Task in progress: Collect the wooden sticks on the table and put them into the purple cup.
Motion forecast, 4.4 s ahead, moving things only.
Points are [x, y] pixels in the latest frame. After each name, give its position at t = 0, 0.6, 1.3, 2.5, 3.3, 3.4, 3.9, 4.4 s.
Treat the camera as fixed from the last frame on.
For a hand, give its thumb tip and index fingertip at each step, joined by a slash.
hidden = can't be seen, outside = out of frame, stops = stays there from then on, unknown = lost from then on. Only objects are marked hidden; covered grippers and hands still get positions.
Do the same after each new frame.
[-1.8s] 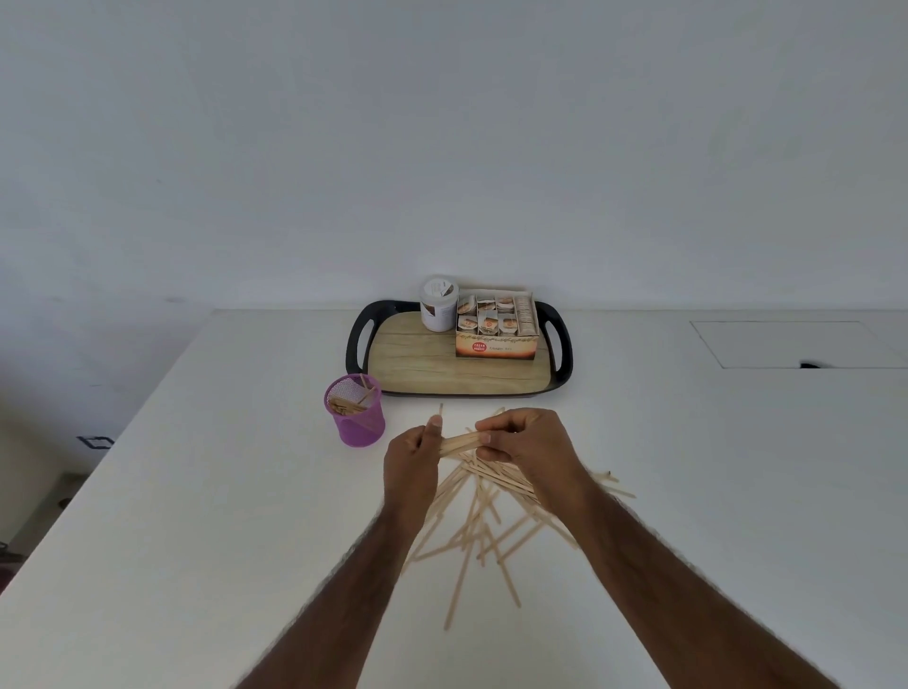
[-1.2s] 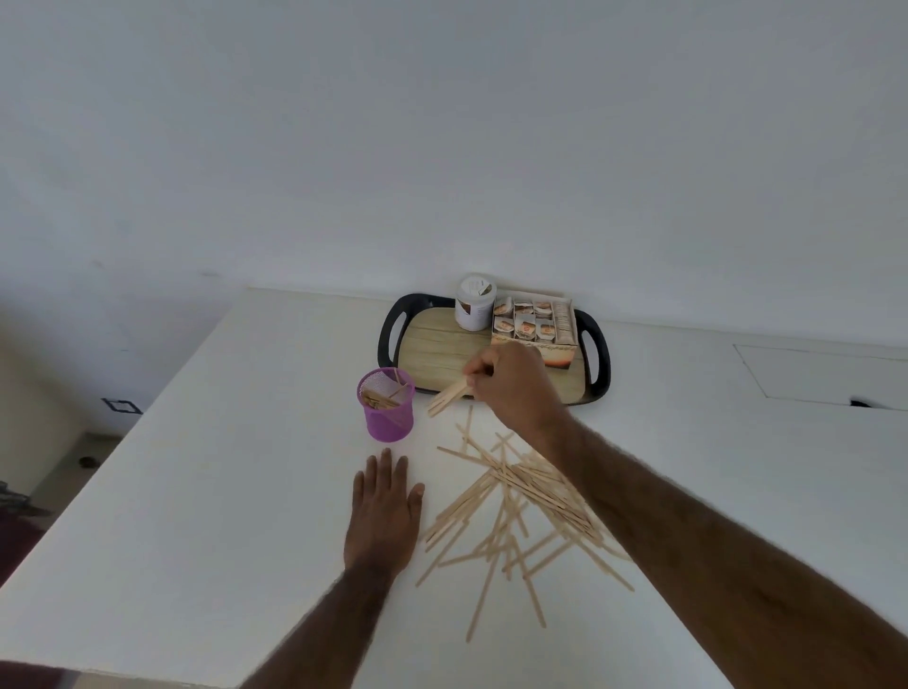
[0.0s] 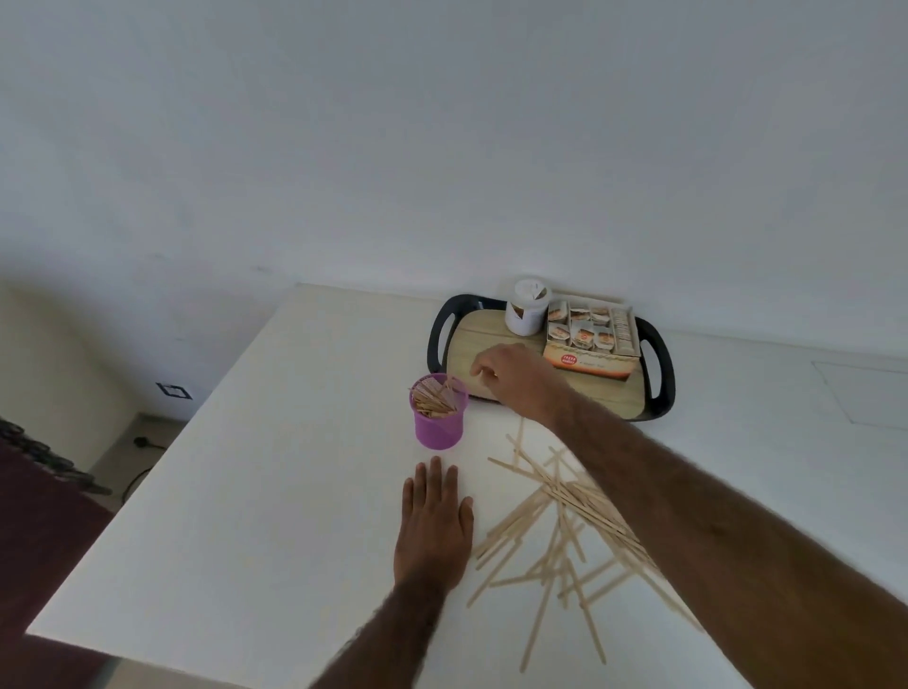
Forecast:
bundle of wooden sticks: hidden hidden [574, 503] [557, 475] [554, 469] [555, 468] [560, 453] [548, 461]
left hand: [465, 495]/[448, 461] [533, 538]/[510, 509] [533, 504]/[525, 502] [546, 477]/[558, 477] [551, 473]/[564, 461] [552, 472]/[565, 458] [558, 455]/[576, 441] [521, 428]/[532, 428]
right hand: [495, 376]/[483, 379] [602, 550]/[624, 517] [608, 513]/[608, 512] [581, 489]/[576, 489] [559, 476]/[553, 493] [559, 476]/[551, 494] [559, 462]/[547, 473] [556, 475]/[554, 485]

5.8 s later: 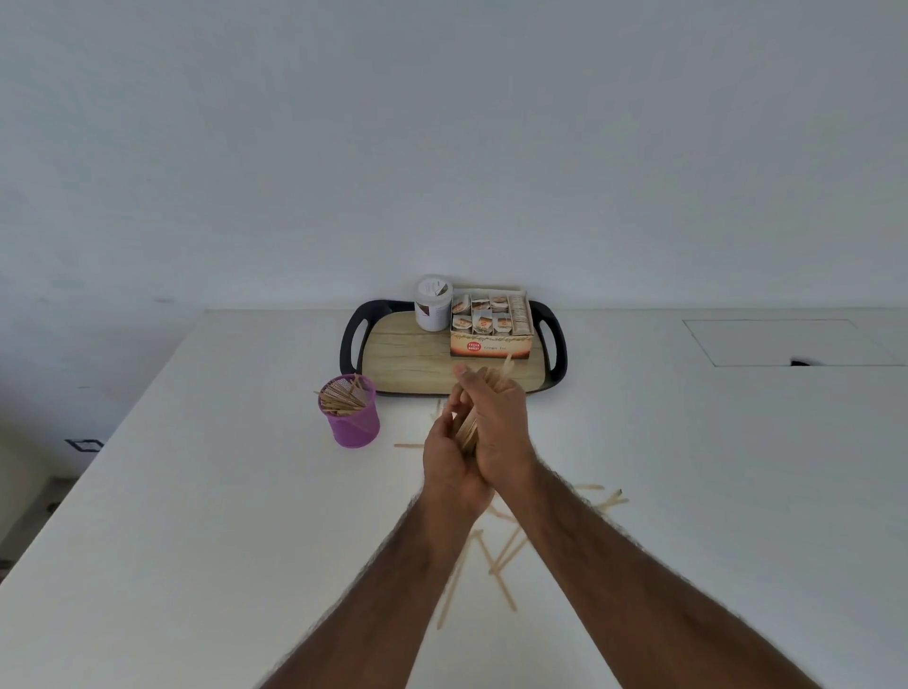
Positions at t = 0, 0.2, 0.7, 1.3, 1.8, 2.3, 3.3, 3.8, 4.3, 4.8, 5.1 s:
bundle of wooden sticks: [475, 415] [470, 409] [483, 426] [485, 438] [481, 429] [482, 433] [474, 429] [335, 368] [353, 393] [353, 392] hidden
loose pile of wooden sticks: [494, 523] [494, 523] [494, 523] [494, 523] [494, 523] [494, 523] [494, 523] [494, 523] [494, 523] [494, 523] [478, 458]
left hand: [456, 411]/[483, 391] [464, 404]/[486, 393] [468, 412]/[476, 443] [469, 404]/[465, 445] [445, 397]/[462, 424] [469, 407]/[482, 447] [439, 417]/[453, 419] [315, 337]/[317, 348] [349, 359]/[340, 382] [339, 378]/[338, 393] [478, 538]/[439, 490]
right hand: [454, 368]/[461, 399] [459, 373]/[450, 395] [500, 393]/[485, 407] [496, 420]/[496, 441] [498, 395]/[516, 432] [493, 400]/[509, 436] [509, 401]/[498, 444] [523, 507]/[540, 466] [521, 507]/[540, 466] [515, 503]/[540, 466] [491, 504]/[519, 464]

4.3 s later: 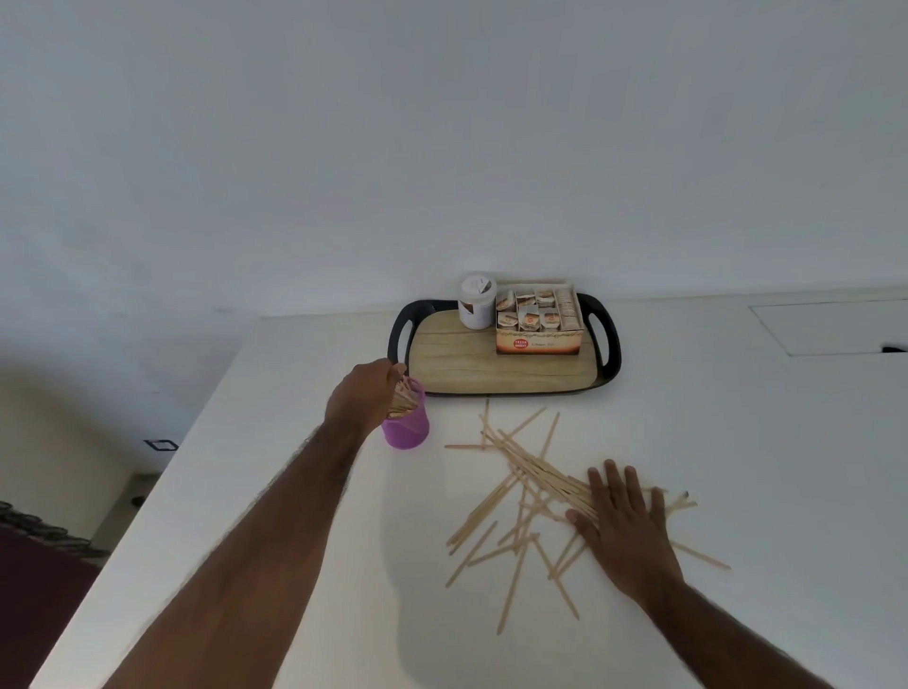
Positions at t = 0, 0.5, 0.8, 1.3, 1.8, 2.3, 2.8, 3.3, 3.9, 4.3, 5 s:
loose pile of wooden sticks: [539, 483] [539, 483] [536, 481] [547, 484] [540, 486] [545, 485] [543, 490] [537, 488] [548, 488] [544, 490] [560, 523]
left hand: [397, 363]/[390, 386] [391, 383]/[390, 397] [536, 543]/[492, 492] [522, 541]/[471, 493] [494, 468]/[481, 434] [524, 461]/[519, 432] [521, 513]/[491, 481] [509, 496]/[501, 482] [501, 507]/[509, 504] [509, 507]/[514, 498] [505, 483]/[516, 472]
right hand: [580, 511]/[597, 467] [572, 506]/[596, 467] [547, 507]/[574, 465] [632, 501]/[669, 480] [573, 469]/[553, 426] [562, 471]/[546, 439] [533, 515]/[569, 493] [550, 490]/[558, 479] [557, 479]/[565, 474] [528, 510]/[549, 471] [555, 491]/[555, 478]

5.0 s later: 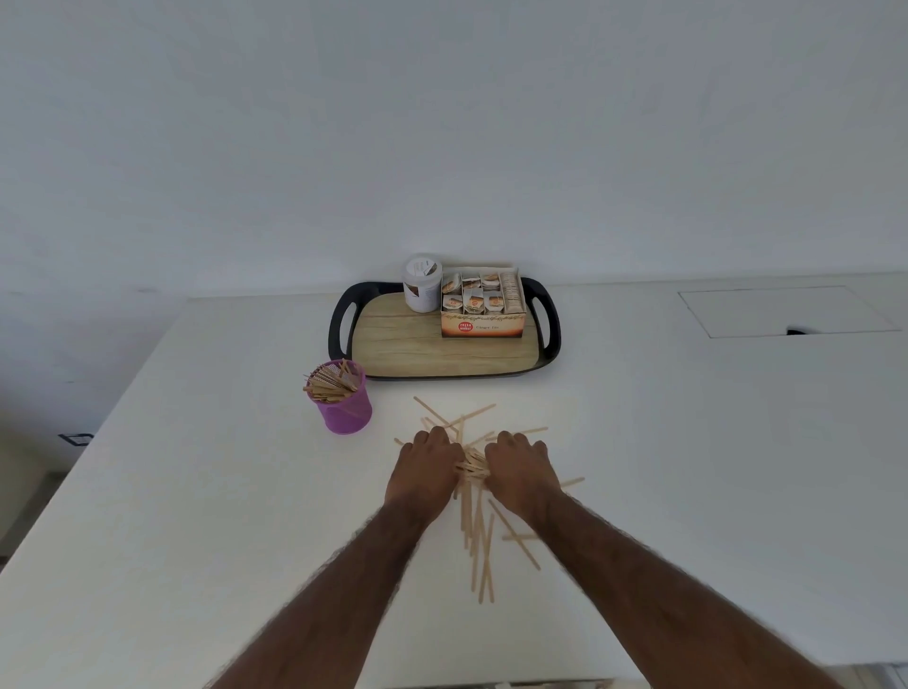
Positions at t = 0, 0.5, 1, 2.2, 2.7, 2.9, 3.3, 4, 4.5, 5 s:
bundle of wooden sticks: [474, 463] [464, 462] [465, 464] [449, 439] [454, 426] [479, 394] [490, 380] [475, 398] [466, 392] [474, 399]
left hand: [446, 464]/[458, 453] [445, 471]/[449, 453] [444, 460]/[452, 462] [432, 424]/[443, 416] [421, 400]/[413, 395] [400, 420]/[411, 414] [435, 404]/[481, 399] [458, 409]/[476, 389] [458, 383]/[481, 379] [454, 394]/[467, 424]
right hand: [495, 469]/[496, 457] [485, 470]/[488, 454] [491, 461]/[487, 456] [473, 450]/[458, 430] [452, 422]/[474, 439] [465, 376]/[482, 402] [470, 333]/[479, 374] [468, 349]/[458, 383] [441, 364]/[430, 383] [494, 344]/[476, 376]

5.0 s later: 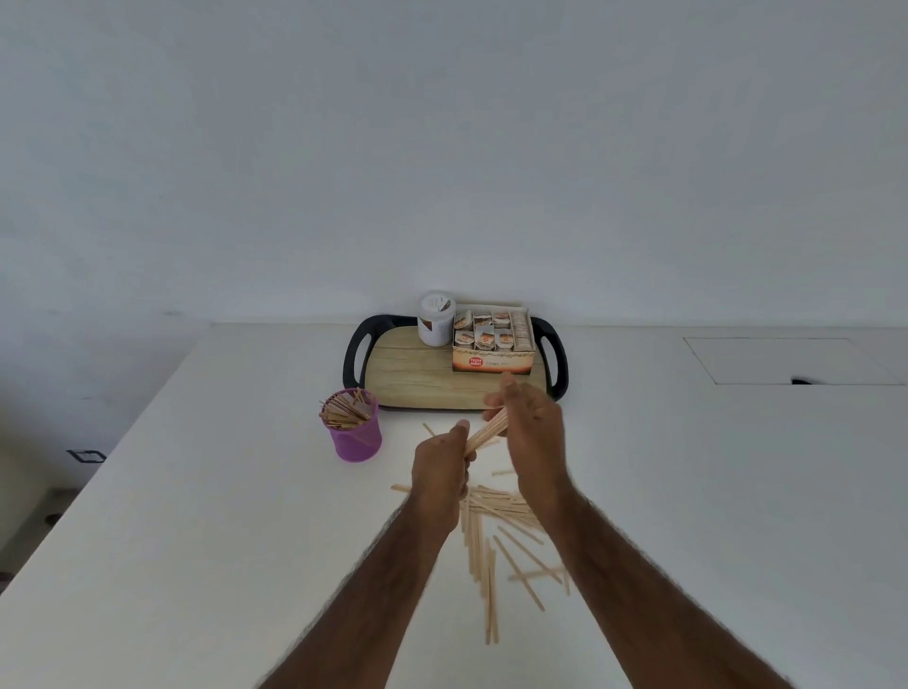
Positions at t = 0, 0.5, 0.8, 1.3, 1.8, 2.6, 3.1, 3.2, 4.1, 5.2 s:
bundle of wooden sticks: [485, 432] [489, 448] [483, 448] [467, 455] [424, 397] [338, 405] [341, 407] [341, 407] hidden hidden
left hand: [465, 426]/[476, 456] [464, 418]/[478, 455] [461, 419]/[474, 461] [442, 424]/[457, 466] [393, 516]/[356, 487] [396, 512]/[358, 482] [393, 514]/[359, 485] [393, 514]/[359, 485] [487, 524]/[461, 479] [462, 523]/[452, 480]
right hand: [506, 379]/[488, 409] [509, 429]/[502, 443] [499, 425]/[490, 447] [485, 449]/[481, 443] [456, 382]/[444, 382] [356, 382]/[351, 387] [352, 374]/[351, 385] [385, 365]/[380, 374] [517, 469]/[506, 463] [509, 558]/[524, 522]

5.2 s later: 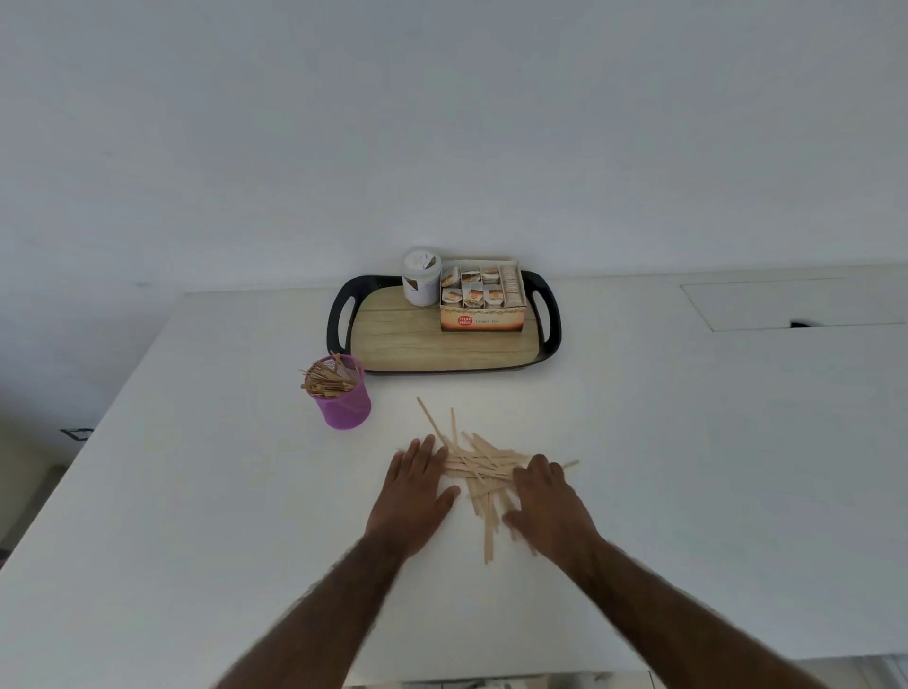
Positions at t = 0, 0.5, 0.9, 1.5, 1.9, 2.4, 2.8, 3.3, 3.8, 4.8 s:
loose pile of wooden sticks: [482, 472] [484, 472] [481, 472] [476, 466] [478, 462] [482, 471] [478, 470] [480, 470] [471, 467] [473, 455]
left hand: [456, 484]/[444, 442] [488, 511]/[449, 454] [470, 513]/[451, 457] [465, 500]/[466, 428] [463, 485]/[472, 441] [463, 494]/[451, 430] [492, 496]/[464, 433] [468, 470]/[472, 454] [462, 476]/[457, 452] [457, 455]/[457, 459]
right hand: [504, 517]/[517, 480] [530, 464]/[526, 458] [525, 456]/[516, 446] [470, 507]/[499, 465] [504, 478]/[503, 461] [517, 510]/[524, 466] [509, 470]/[503, 466] [505, 472]/[504, 468] [504, 466]/[499, 463] [501, 459]/[488, 448]

